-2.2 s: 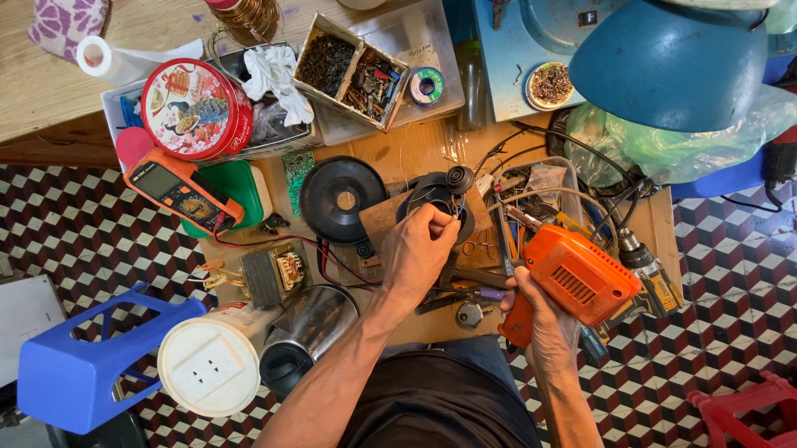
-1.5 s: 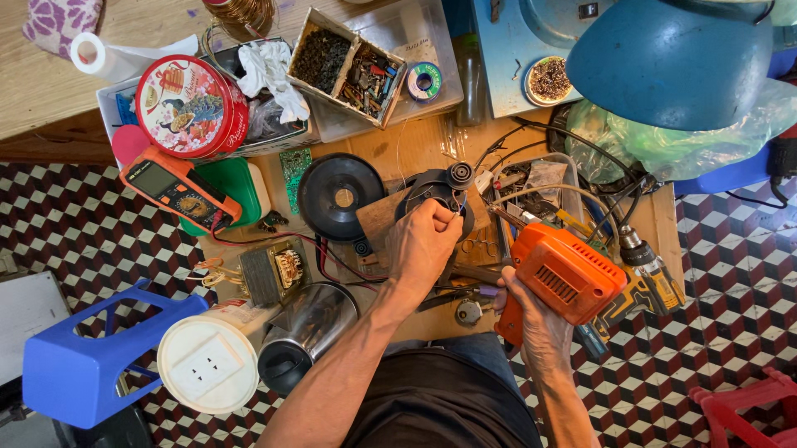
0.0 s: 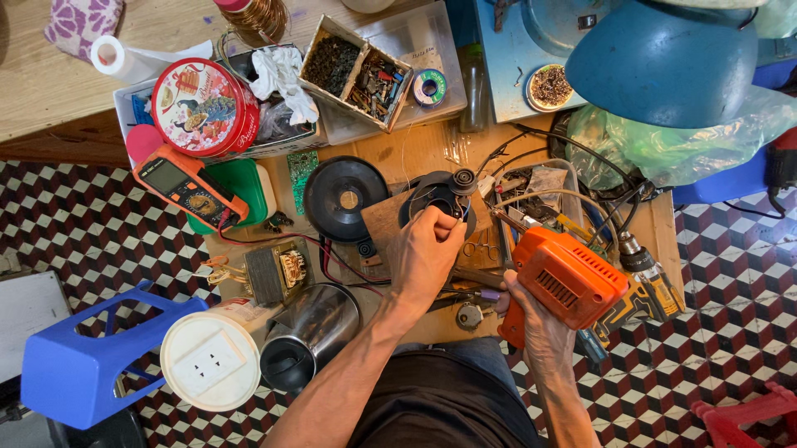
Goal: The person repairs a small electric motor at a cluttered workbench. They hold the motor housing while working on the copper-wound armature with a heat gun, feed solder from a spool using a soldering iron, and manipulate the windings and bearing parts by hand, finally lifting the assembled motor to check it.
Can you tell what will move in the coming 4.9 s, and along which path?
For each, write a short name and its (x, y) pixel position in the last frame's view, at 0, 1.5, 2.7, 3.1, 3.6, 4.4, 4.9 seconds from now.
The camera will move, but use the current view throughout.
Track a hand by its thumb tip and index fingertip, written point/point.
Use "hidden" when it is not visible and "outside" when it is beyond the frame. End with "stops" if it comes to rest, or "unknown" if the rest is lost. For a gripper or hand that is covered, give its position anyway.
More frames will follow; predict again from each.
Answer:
orange soldering gun: (563, 279) (602, 328) (620, 338) (572, 297) (578, 262) (537, 215) (536, 210)
round black connector with grey cord: (463, 180) (458, 243) (473, 198) (474, 208) (477, 212) stops
thin solder wire: (420, 199) hidden hidden hidden (390, 169) stops
left hand: (464, 223)/(451, 229) (417, 261)/(399, 259) (436, 229)/(437, 223) (441, 238)/(443, 224) (438, 242)/(443, 229) (443, 246)/(444, 234) (443, 248)/(441, 237)
right hand: (512, 280)/(515, 274) (539, 333)/(546, 302) (557, 339)/(561, 312) (520, 305)/(527, 292) (528, 265)/(533, 255) (492, 215)/(507, 204) (488, 211)/(502, 199)

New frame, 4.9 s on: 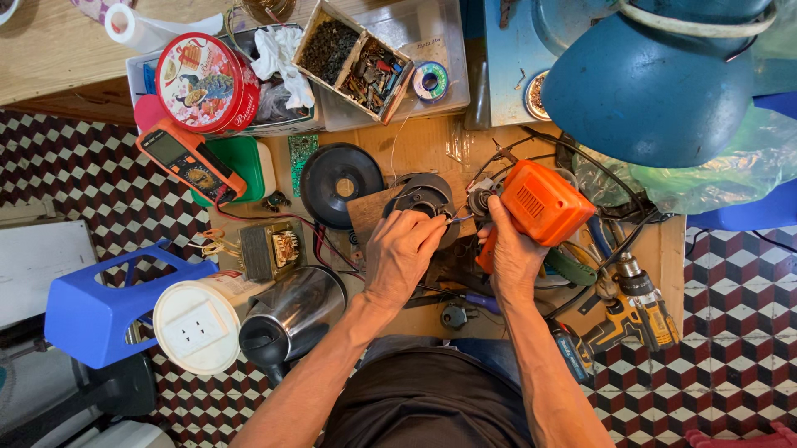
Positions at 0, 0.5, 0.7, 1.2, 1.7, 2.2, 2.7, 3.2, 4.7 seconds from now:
orange soldering gun: (542, 205) (543, 204) (544, 200) (542, 194) (553, 194) (583, 207) (560, 196) (546, 178) (577, 257)
round black connector with grey cord: (481, 203) (483, 202) (482, 197) (484, 193) (486, 204) (507, 208) (489, 194) (478, 183) (419, 180)
left hand: (442, 232)/(441, 221) (430, 237)/(423, 219) (392, 266)/(372, 248) (381, 281)/(370, 263) (420, 306)/(418, 265) (406, 299)/(407, 290) (373, 262)/(371, 252) (368, 243)/(361, 237) (407, 235)/(417, 229)
right hand: (493, 201)/(510, 191) (495, 201)/(510, 191) (495, 198)/(512, 186) (494, 195)/(506, 184) (503, 194)/(514, 183) (526, 208)/(537, 195) (505, 195)/(518, 185) (495, 183)/(506, 173) (526, 260)/(553, 240)

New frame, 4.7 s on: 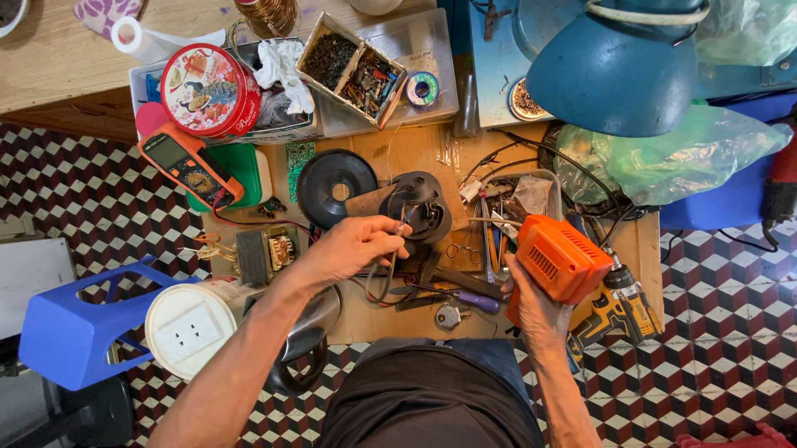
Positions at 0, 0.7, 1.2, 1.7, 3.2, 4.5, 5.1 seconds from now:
orange soldering gun: (557, 259) (572, 273) (576, 270) (568, 269) (576, 283) (532, 272) (615, 305)
round black connector with grey cord: (411, 189) (382, 185) (419, 193) (463, 184) (425, 174) (459, 204) (264, 140)
left hand: (401, 240)/(410, 235) (390, 240)/(372, 241) (408, 222)/(407, 211) (431, 215)/(429, 205) (398, 228)/(404, 222) (418, 219)/(424, 225) (269, 247)/(302, 241)
right hand: (510, 263)/(534, 245) (523, 273)/(564, 250) (526, 267)/(560, 244) (521, 268)/(556, 244) (521, 286)/(526, 274) (484, 286)/(496, 265) (553, 296)/(558, 279)

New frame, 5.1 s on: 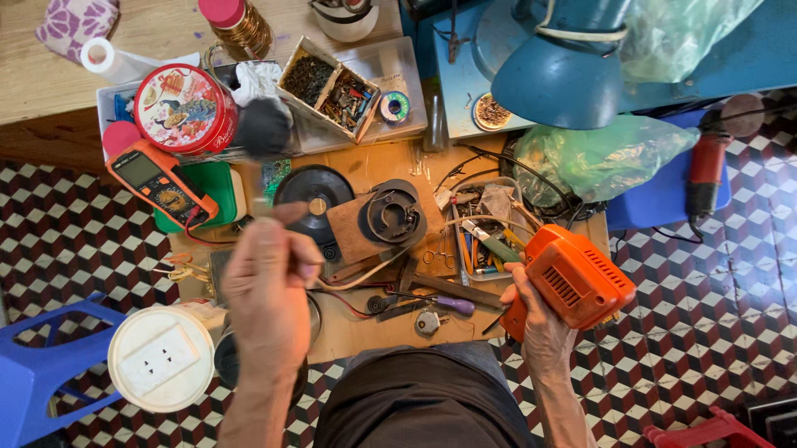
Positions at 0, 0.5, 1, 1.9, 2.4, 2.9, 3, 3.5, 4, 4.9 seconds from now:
orange soldering gun: (573, 277) (584, 334) (772, 357) outside (261, 352) (496, 341) (553, 372) (538, 304) (520, 261) (519, 273)
round black connector with grey cord: (264, 128) (169, 128) hidden hidden hidden hidden (368, 125) (429, 189) stops
left hand: (268, 228)/(298, 223) (200, 225)/(233, 213) outside unknown
right hand: (521, 275)/(524, 261) (527, 324)/(533, 280) (694, 356)/(686, 270) outside/(450, 434) (189, 418)/(190, 339) (423, 339)/(433, 296) (479, 351)/(488, 314) (490, 308)/(493, 292) (480, 276)/(481, 269) (475, 284)/(482, 265)

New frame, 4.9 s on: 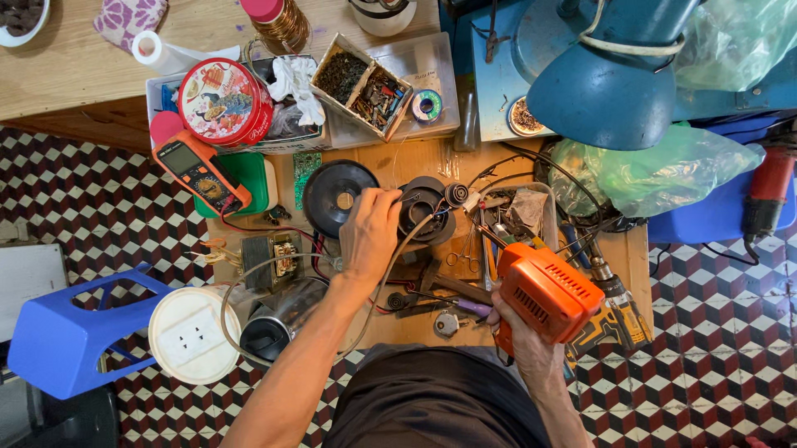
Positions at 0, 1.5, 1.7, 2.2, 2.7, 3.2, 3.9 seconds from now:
orange soldering gun: (545, 292) (513, 276) (511, 276) (502, 281) (495, 279) stops
thin solder wire: (397, 168) (428, 206) (432, 207) stops
left hand: (403, 206)/(399, 197) (421, 208)/(417, 204) (424, 208)/(422, 204) (425, 209)/(420, 204) (425, 213)/(422, 208) stops
right hand: (498, 300)/(507, 280) (467, 303)/(463, 282) (468, 299)/(463, 279) (463, 297)/(459, 276) (454, 291)/(470, 270) stops

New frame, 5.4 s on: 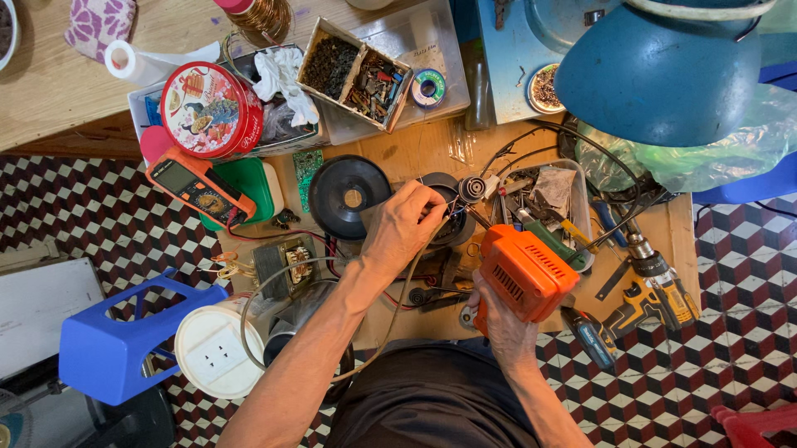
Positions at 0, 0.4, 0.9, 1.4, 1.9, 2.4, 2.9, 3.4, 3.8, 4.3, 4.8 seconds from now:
orange soldering gun: (526, 274) (525, 274) (527, 275) (527, 279) (526, 279) (526, 279) (525, 277) (527, 277) (553, 306) (546, 313) (546, 307)
left hand: (442, 210)/(436, 205) (444, 208)/(438, 203) (444, 208)/(438, 203) (446, 210)/(440, 204) (447, 211)/(441, 206) (449, 209)/(444, 203) (451, 206)/(446, 201) (453, 203)/(451, 195) (427, 202)/(431, 191) (428, 212)/(430, 200) (442, 199)/(449, 191)
right hand: (479, 286)/(478, 274) (480, 287)/(481, 275) (482, 289)/(481, 276) (480, 288)/(479, 276) (482, 286)/(483, 272) (480, 288)/(479, 274) (479, 287)/(478, 274) (482, 287)/(481, 276) (499, 301)/(504, 288) (497, 313)/(501, 302) (499, 313)/(497, 302)

